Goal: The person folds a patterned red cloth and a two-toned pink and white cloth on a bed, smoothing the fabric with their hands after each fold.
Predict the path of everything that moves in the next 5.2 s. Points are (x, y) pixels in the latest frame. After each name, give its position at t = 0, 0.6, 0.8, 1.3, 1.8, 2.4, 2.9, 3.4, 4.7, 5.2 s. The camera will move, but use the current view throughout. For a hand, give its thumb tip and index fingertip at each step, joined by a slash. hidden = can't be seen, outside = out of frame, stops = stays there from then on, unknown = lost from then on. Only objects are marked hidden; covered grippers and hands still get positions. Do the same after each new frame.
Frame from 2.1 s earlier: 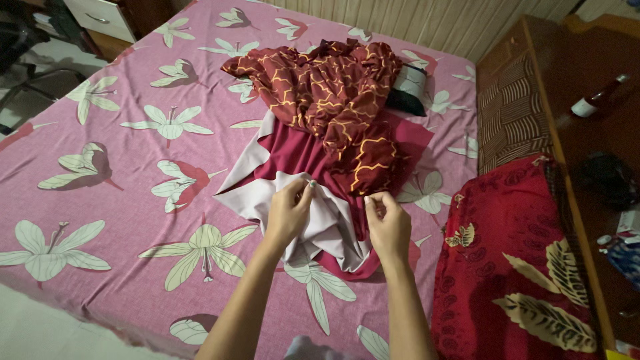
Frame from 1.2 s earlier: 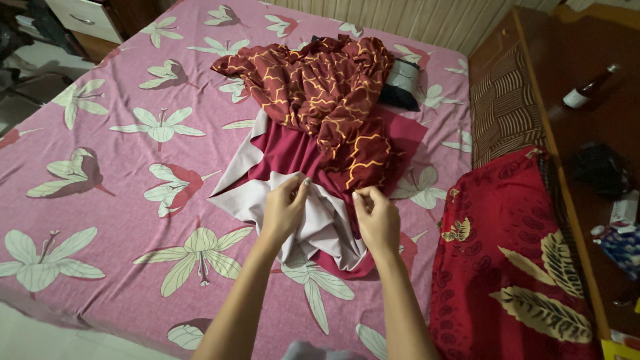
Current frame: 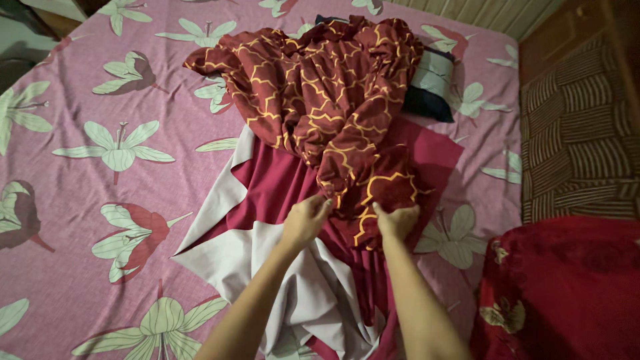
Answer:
dark red cloth with yellow pattern: (325, 105) (324, 116) (320, 146) (304, 196) (281, 256) (342, 344) (368, 305) (345, 278) (332, 241) (328, 213)
left hand: (329, 202)/(323, 208) (308, 190)/(303, 192) (292, 232)/(298, 231) (269, 350)/(274, 346) outside/(309, 336) outside outside outside/(321, 338) (314, 317)/(331, 298) (262, 241)/(263, 240)
right hand: (377, 204)/(419, 205) (311, 229)/(310, 213) (273, 288)/(274, 275) (305, 245)/(301, 255) (345, 333)/(344, 321) (382, 359)/(385, 352) outside (331, 356)/(331, 326) (332, 351)/(340, 322) outside/(371, 349)

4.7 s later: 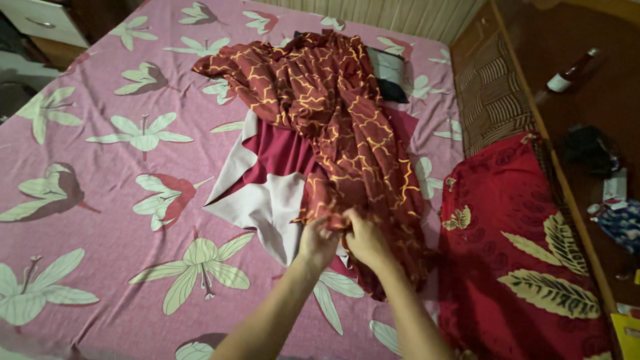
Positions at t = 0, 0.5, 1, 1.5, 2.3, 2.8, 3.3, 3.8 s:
dark red cloth with yellow pattern: (340, 135) (330, 141) (338, 144) (337, 125) (333, 117) (349, 129) (364, 139) (360, 140)
left hand: (328, 214)/(338, 202) (273, 190)/(274, 189) (284, 156)/(292, 157) (308, 149)/(312, 154) (343, 144)/(338, 154) (386, 192)/(384, 202) (356, 190)/(354, 192) (342, 203)/(344, 207)
right hand: (345, 233)/(348, 215) (373, 250)/(370, 246) (364, 262)/(365, 258) (396, 181)/(397, 182) (344, 166)/(341, 162) (374, 159)/(374, 170) (441, 106)/(455, 94) (364, 237)/(364, 229)

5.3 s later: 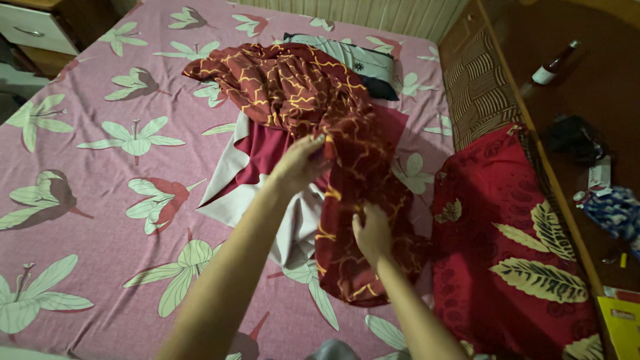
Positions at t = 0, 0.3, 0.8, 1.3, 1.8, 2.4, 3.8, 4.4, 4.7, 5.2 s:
dark red cloth with yellow pattern: (340, 150) (347, 151) (336, 147) (330, 149) (322, 139) outside (301, 98) (295, 91) (295, 92) (291, 82)
left hand: (319, 140)/(325, 138) (314, 122)/(319, 118) (283, 121)/(287, 119) (272, 112)/(276, 113) (237, 153)/(245, 145) outside (279, 171)/(276, 160) (277, 145)/(280, 136) (272, 148)/(276, 138) (277, 144)/(278, 133)
right hand: (355, 213)/(361, 205) (355, 219)/(366, 209) (340, 227)/(342, 222) (303, 237)/(338, 217) (348, 209)/(351, 206) outside (315, 156)/(310, 159) (314, 143)/(310, 139) (328, 152)/(332, 144) (292, 139)/(296, 136)

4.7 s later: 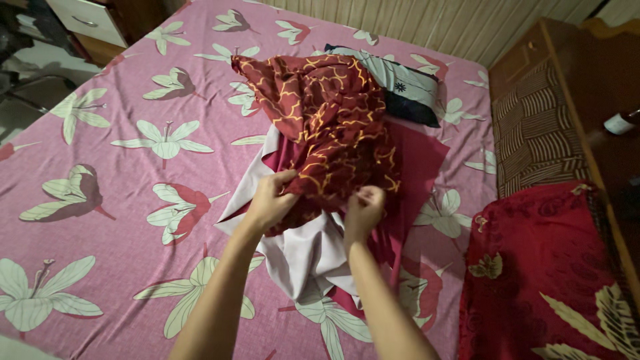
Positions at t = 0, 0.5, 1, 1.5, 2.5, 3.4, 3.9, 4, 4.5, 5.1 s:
dark red cloth with yellow pattern: (330, 130) (328, 124) (323, 121) (324, 125) (354, 155) (348, 171) (356, 166) (357, 162) (362, 157) (366, 154)
left hand: (297, 191)/(302, 180) (303, 189)/(305, 176) (285, 164)/(291, 154) (192, 112)/(188, 99) (340, 234)/(337, 223) (340, 210)/(343, 214) (351, 216)/(335, 202) (355, 207)/(346, 211) (346, 175)/(351, 174) (380, 196)/(384, 212)
right hand: (356, 195)/(362, 187) (320, 187)/(325, 186) (357, 166)/(346, 157) (447, 131)/(459, 117) (408, 232)/(409, 231) (353, 276)/(346, 270) (393, 271)/(384, 265) (411, 251)/(403, 245) (484, 224)/(470, 220) (467, 216)/(456, 219)

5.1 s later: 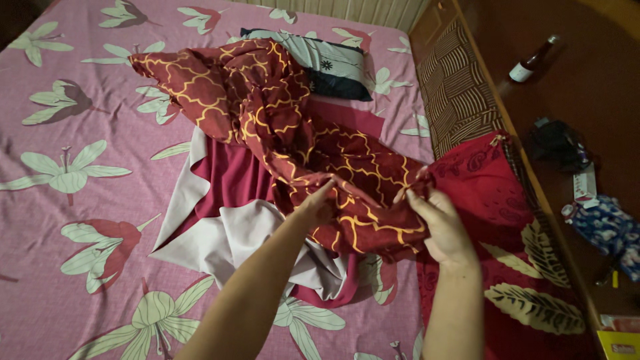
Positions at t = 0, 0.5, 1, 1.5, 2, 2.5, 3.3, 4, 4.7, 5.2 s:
dark red cloth with yellow pattern: (305, 145) (300, 153) (297, 152) (298, 154) (298, 144) (307, 151) (297, 159) (289, 156) (252, 51) (276, 166)
left hand: (332, 184)/(340, 199) (300, 187)/(301, 191) (289, 215)/(289, 214) (300, 240)/(301, 238) (284, 217)/(287, 211) (306, 221)/(313, 223) (299, 207)/(287, 209) (234, 191)/(245, 189) (51, 16)/outside (154, 219)/(159, 198)
right hand: (413, 192)/(403, 198) (376, 220)/(367, 233) (342, 239)/(345, 246) (307, 209)/(316, 212) (361, 151)/(367, 153) (318, 240)/(317, 222) (330, 301)/(320, 287) (360, 250)/(360, 238) (396, 74)/(410, 59) (403, 245)/(414, 243)

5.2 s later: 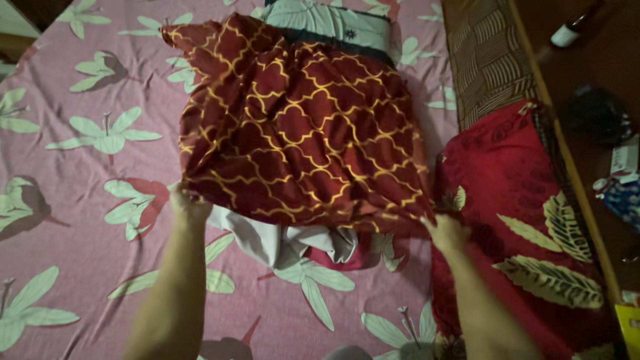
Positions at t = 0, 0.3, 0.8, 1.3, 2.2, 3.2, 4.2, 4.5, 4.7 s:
dark red cloth with yellow pattern: (300, 135) (309, 147) (308, 133) (312, 153) (305, 131) (301, 96) (308, 133) (296, 148) (297, 164)
left hand: (188, 178)/(192, 160) (246, 195)/(250, 188) (289, 174)/(293, 168) (224, 168)/(235, 159) (199, 108)/(217, 99) (215, 94)/(230, 105) (146, 91)/(175, 92) (91, 113)/(112, 116) (157, 152)/(171, 158)
right hand: (422, 220)/(434, 220) (409, 263)/(417, 253) (340, 196)/(332, 188) (431, 236)/(435, 241) (358, 191)/(359, 190) (367, 8)/outside (390, 123)/(381, 119) (396, 187)/(398, 182) (361, 244)/(365, 227)

